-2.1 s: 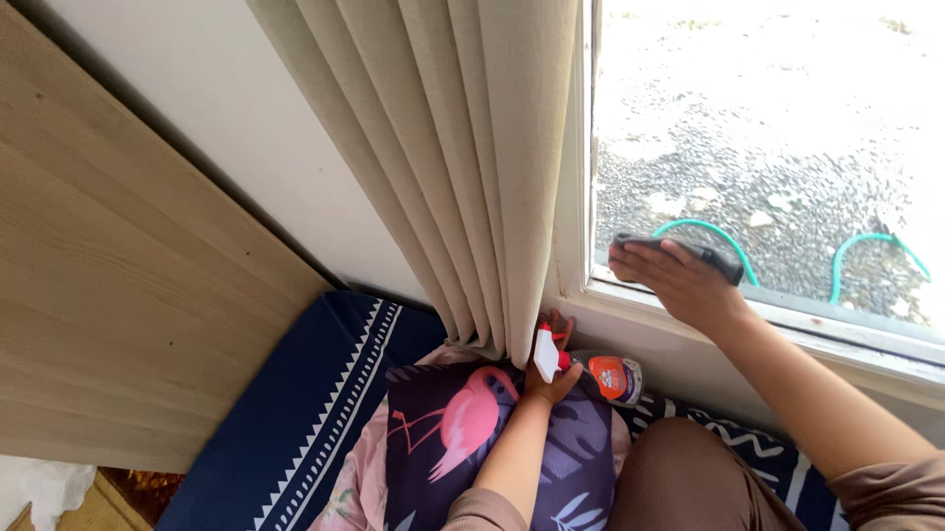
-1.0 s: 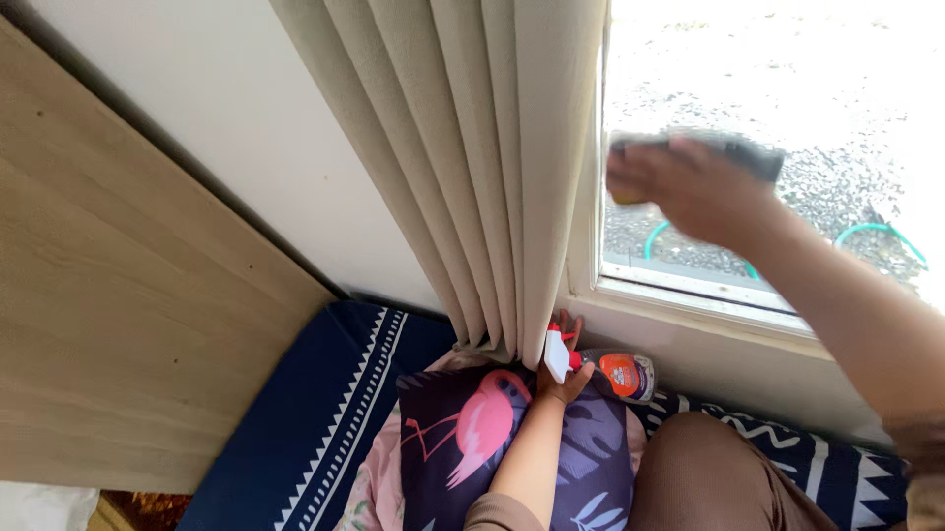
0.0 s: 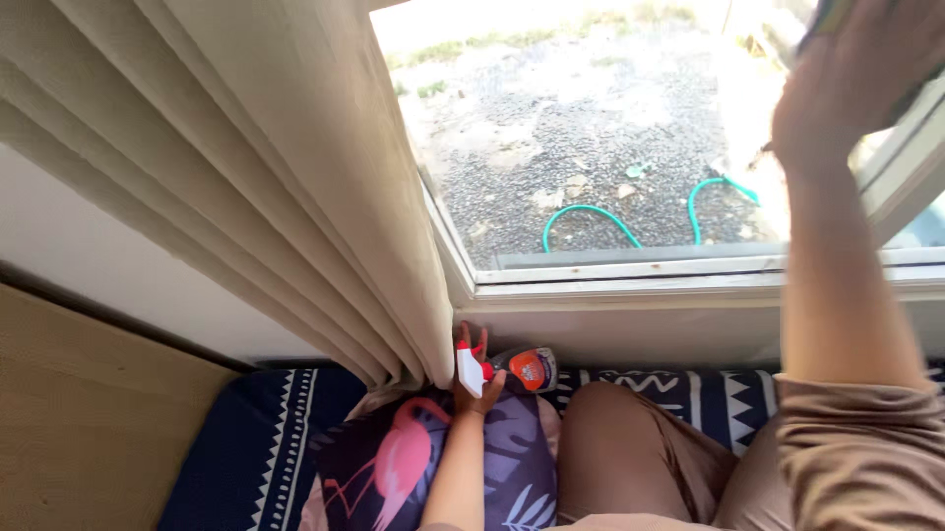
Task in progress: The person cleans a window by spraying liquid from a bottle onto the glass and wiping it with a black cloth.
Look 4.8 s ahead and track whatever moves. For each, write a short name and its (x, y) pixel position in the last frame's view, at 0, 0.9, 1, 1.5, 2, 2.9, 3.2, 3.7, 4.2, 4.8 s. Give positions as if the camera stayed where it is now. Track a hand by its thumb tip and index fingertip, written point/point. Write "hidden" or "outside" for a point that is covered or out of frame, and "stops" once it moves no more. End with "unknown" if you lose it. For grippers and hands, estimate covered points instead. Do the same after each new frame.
black cleaning cloth: (864, 44) (844, 75) (842, 78) (746, 185) (661, 216) (721, 234) (660, 248) (526, 254) (634, 141) (527, 183)
spray bottle with orange label: (511, 369) (528, 378) (529, 377) (525, 382) (524, 376) (513, 366) (456, 355) (472, 360) (489, 367) (495, 365)
left hand: (505, 374)/(484, 330) (536, 388)/(524, 352) (538, 390)/(525, 355) (535, 395)/(517, 359) (538, 393)/(517, 353) (522, 375)/(502, 342) (459, 352)/(446, 336) (466, 355)/(450, 336) (484, 366)/(473, 337) (489, 366)/(476, 337)

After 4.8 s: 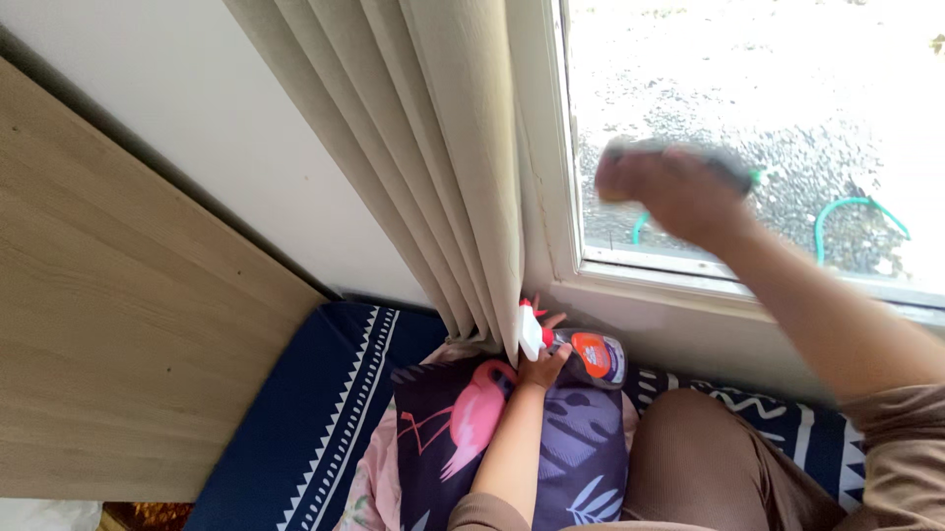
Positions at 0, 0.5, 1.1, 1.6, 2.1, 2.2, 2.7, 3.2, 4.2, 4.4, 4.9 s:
black cleaning cloth: (682, 164) (668, 218) (707, 143) (943, 118) (687, 35) (680, 31) (707, 37) outside (755, 239) (889, 246) (656, 255)
spray bottle with orange label: (577, 350) (591, 352) (591, 357) (594, 359) (592, 361) (589, 361) (585, 362) (569, 358) (586, 375) stops
left hand: (570, 348)/(564, 316) (581, 356)/(575, 319) (580, 361)/(573, 323) (584, 362)/(577, 324) (581, 365)/(574, 326) (580, 365)/(573, 326) (576, 365)/(570, 327) (558, 363)/(554, 322) (588, 386)/(580, 352) (594, 386)/(585, 353) (592, 389)/(577, 357)
right hand: (642, 186)/(611, 174) (640, 233)/(597, 223) (675, 171)/(652, 154) (877, 143)/(859, 124) (646, 62)/(610, 43) (623, 50)/(589, 39) (767, 40)/(731, 24) outside (708, 256)/(702, 239) (832, 256)/(858, 226) (629, 265)/(597, 246)

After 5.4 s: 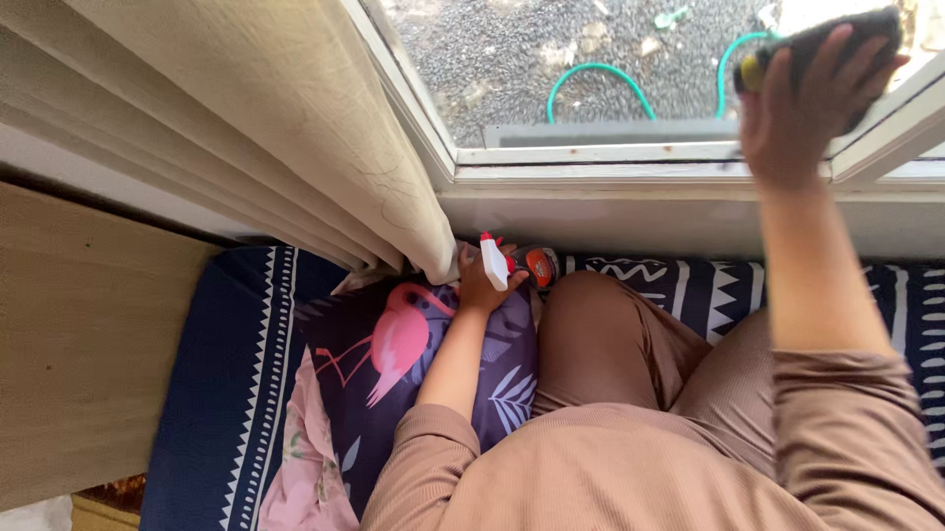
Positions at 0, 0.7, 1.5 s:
black cleaning cloth: (820, 59) (815, 114) (771, 221)
spray bottle with orange label: (524, 265) (531, 264) (653, 258)
left hand: (529, 276)/(512, 248) (541, 271)/(530, 245) (668, 267)/(652, 235)
right hand: (758, 90)/(780, 51) (788, 125)/(762, 113) (799, 208)/(797, 184)

